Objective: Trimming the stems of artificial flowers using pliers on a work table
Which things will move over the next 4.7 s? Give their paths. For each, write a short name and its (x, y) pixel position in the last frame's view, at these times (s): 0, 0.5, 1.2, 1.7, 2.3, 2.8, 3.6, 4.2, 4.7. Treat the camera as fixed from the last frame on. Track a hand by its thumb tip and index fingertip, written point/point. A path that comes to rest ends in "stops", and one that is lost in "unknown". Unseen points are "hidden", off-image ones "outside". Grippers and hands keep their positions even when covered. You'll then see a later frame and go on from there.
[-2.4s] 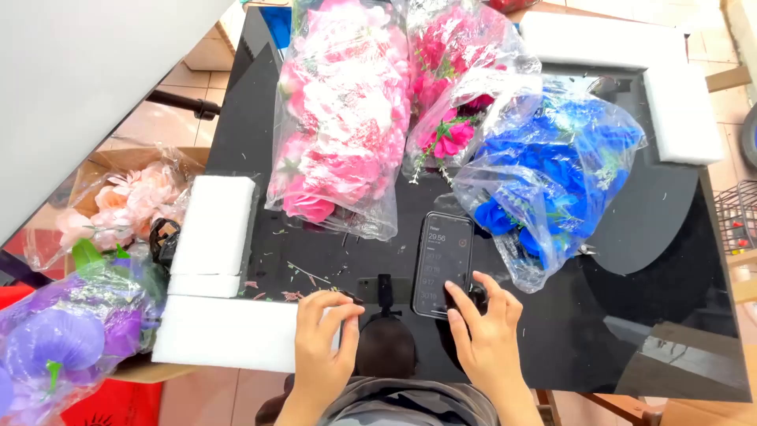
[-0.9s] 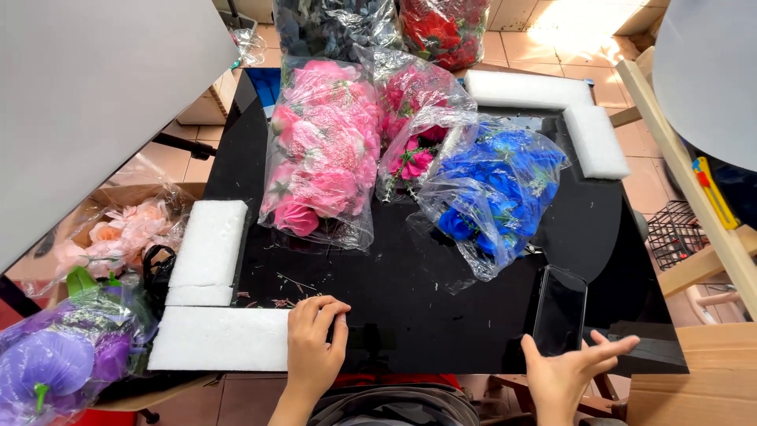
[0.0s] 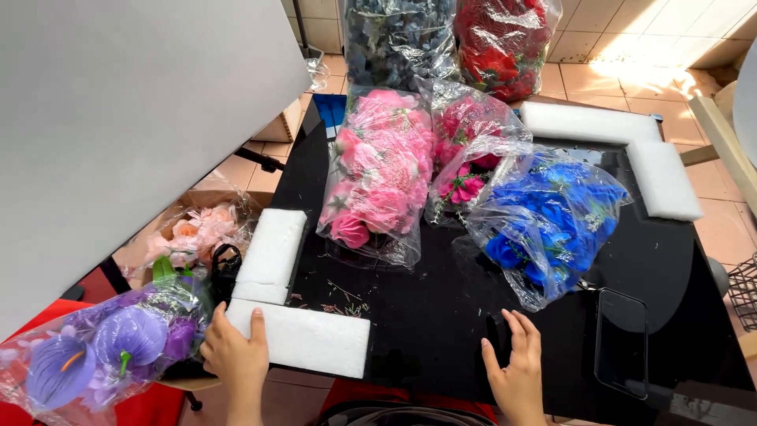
pink artificial rose: (350, 230) (351, 229) (307, 281) (281, 326) (294, 322) (336, 350) (375, 324) (398, 302) (389, 302)
left hand: (255, 310)/(221, 306) (357, 246)/(323, 217) (307, 291)/(304, 264) (237, 334)/(277, 304) (274, 332)/(273, 319) (333, 354)/(325, 334) (344, 338)/(348, 316) (366, 379)/(350, 319) (353, 380)/(355, 320)
right hand: (487, 342)/(503, 312) (486, 342)/(495, 317) (485, 343)/(493, 319) (447, 339)/(481, 307) (344, 315)/(346, 274) (368, 306)/(361, 289) (376, 315)/(362, 297) (382, 301)/(384, 279) (381, 297)/(377, 282)

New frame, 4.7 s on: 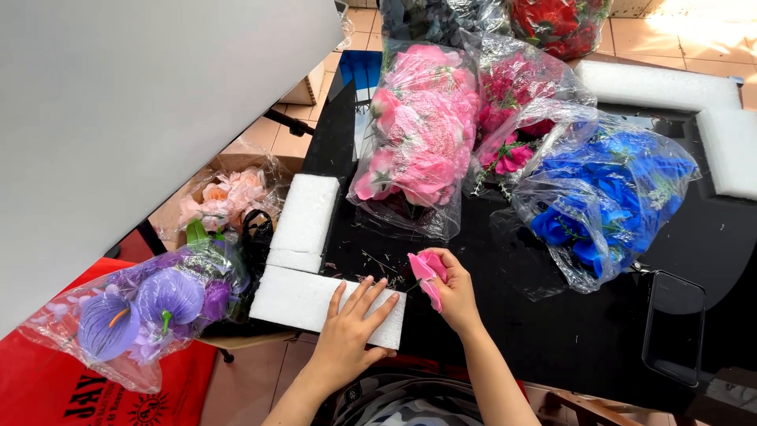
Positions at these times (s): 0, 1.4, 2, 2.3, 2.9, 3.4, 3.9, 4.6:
pink artificial rose: (428, 277) (438, 273) (432, 278) (454, 272) (491, 295) stops
blue-handled cutting pliers: hidden hidden hidden hidden hidden hidden (574, 301) (562, 275)
left hand: (392, 353)/(397, 295) (393, 353)/(399, 296) (394, 354)/(400, 296) (395, 354)/(399, 295) (399, 352)/(401, 294) (398, 350)/(401, 294) (398, 350)/(400, 296) (407, 348)/(412, 328)
right hand: (423, 271)/(419, 257) (422, 280)/(425, 251) (424, 280)/(424, 248) (448, 277)/(452, 252) (578, 295)/(570, 283) (572, 288)/(559, 283) (593, 296)/(573, 290) (570, 295)/(568, 278)

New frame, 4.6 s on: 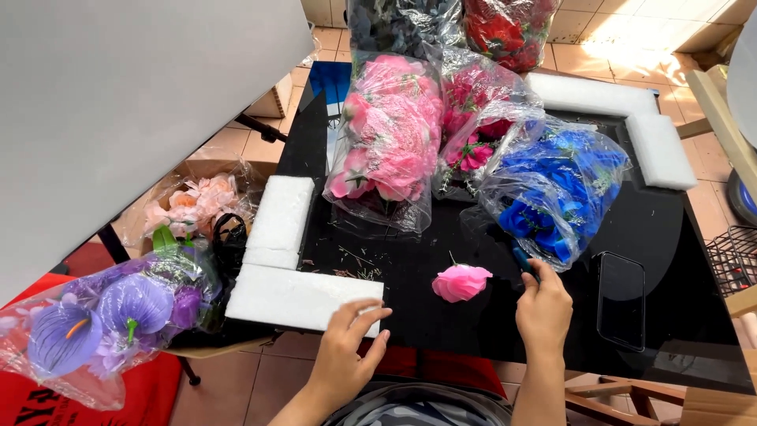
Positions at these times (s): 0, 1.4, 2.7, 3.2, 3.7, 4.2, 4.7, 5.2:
pink artificial rose: (461, 283) (454, 286) (426, 316) (419, 317) (415, 318) stops
blue-handled cutting pliers: (523, 259) (366, 311) (381, 316) (383, 317) stops
left hand: (385, 332)/(389, 313) (379, 345)/(374, 285) (395, 349)/(388, 286) (396, 349)/(387, 287) (392, 349)/(390, 294) stops
right hand: (531, 277)/(528, 262) (469, 294)/(448, 272) (422, 305)/(406, 300) (419, 305)/(402, 300) (410, 308)/(398, 301) (410, 305)/(396, 299) (411, 305)/(395, 300) (407, 313)/(399, 306)

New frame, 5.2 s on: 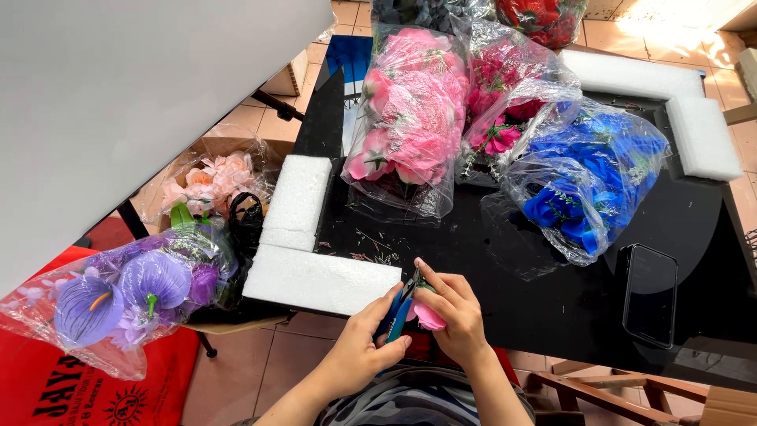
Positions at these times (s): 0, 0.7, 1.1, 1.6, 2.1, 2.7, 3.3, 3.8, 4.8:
pink artificial rose: (428, 309) (444, 290) (439, 282) (447, 273) (438, 271) (438, 267) (434, 263) (424, 261) (423, 250)
blue-handled cutting pliers: (399, 309) (393, 307) (361, 285) (326, 277) (311, 255) (341, 266) (347, 268) stops
left hand: (409, 338)/(409, 283) (400, 323)/(419, 298) (367, 283)/(384, 268) (349, 295)/(345, 265) (322, 275)/(303, 247) (352, 274)/(331, 246) (361, 273)/(339, 254) (363, 270)/(341, 251) (366, 277)/(341, 249)
right hand: (422, 301)/(415, 293) (428, 286)/(429, 276) (424, 279)/(420, 264) (438, 271)/(438, 252) (431, 266)/(430, 249) (429, 267)/(430, 248) (425, 263)/(426, 248) (417, 260)/(420, 243) (410, 267)/(429, 238)

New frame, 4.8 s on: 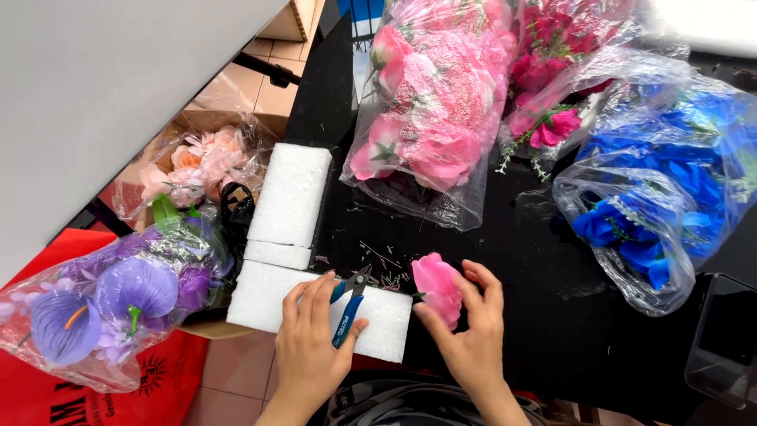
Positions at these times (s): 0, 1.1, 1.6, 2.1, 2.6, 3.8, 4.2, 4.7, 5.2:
pink artificial rose: (436, 288) (430, 295) (454, 287) (445, 317) (438, 329) (449, 344) (433, 333) (427, 335) (421, 353)
right hand: (418, 309)/(445, 271) (445, 308)/(439, 304) (444, 299)/(454, 294) (428, 328)/(438, 324) (423, 358)/(434, 331) (441, 362)/(444, 346) (423, 359)/(424, 356) (420, 379)/(428, 345) (427, 356)/(419, 316)

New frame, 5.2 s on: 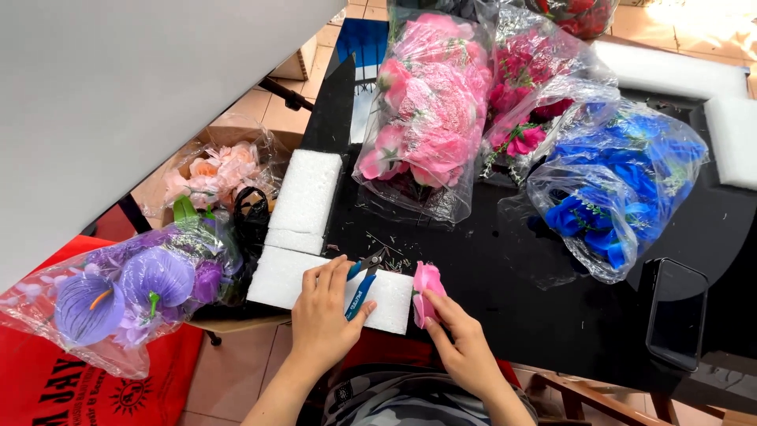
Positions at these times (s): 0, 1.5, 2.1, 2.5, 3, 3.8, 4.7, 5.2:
pink artificial rose: (381, 160) (439, 318) (419, 325) (425, 326) (427, 327) (421, 323) (425, 322) (431, 301)
blue-handled cutting pliers: (363, 280) (355, 290) (396, 319) (397, 321) (401, 319) (398, 309) (348, 278) (349, 288)
left hand: (373, 301)/(353, 265) (371, 317)/(366, 268) (392, 353)/(406, 288) (389, 354)/(410, 290) (391, 351)/(411, 289) (385, 334)/(394, 281) (365, 305)/(361, 290) (354, 288)/(373, 275)
right hand: (428, 320)/(420, 288) (454, 281)/(471, 276) (425, 293)/(431, 283) (430, 292)/(433, 280) (433, 292)/(435, 282) (423, 290)/(426, 275) (424, 283)/(430, 280) (452, 269)/(427, 259)

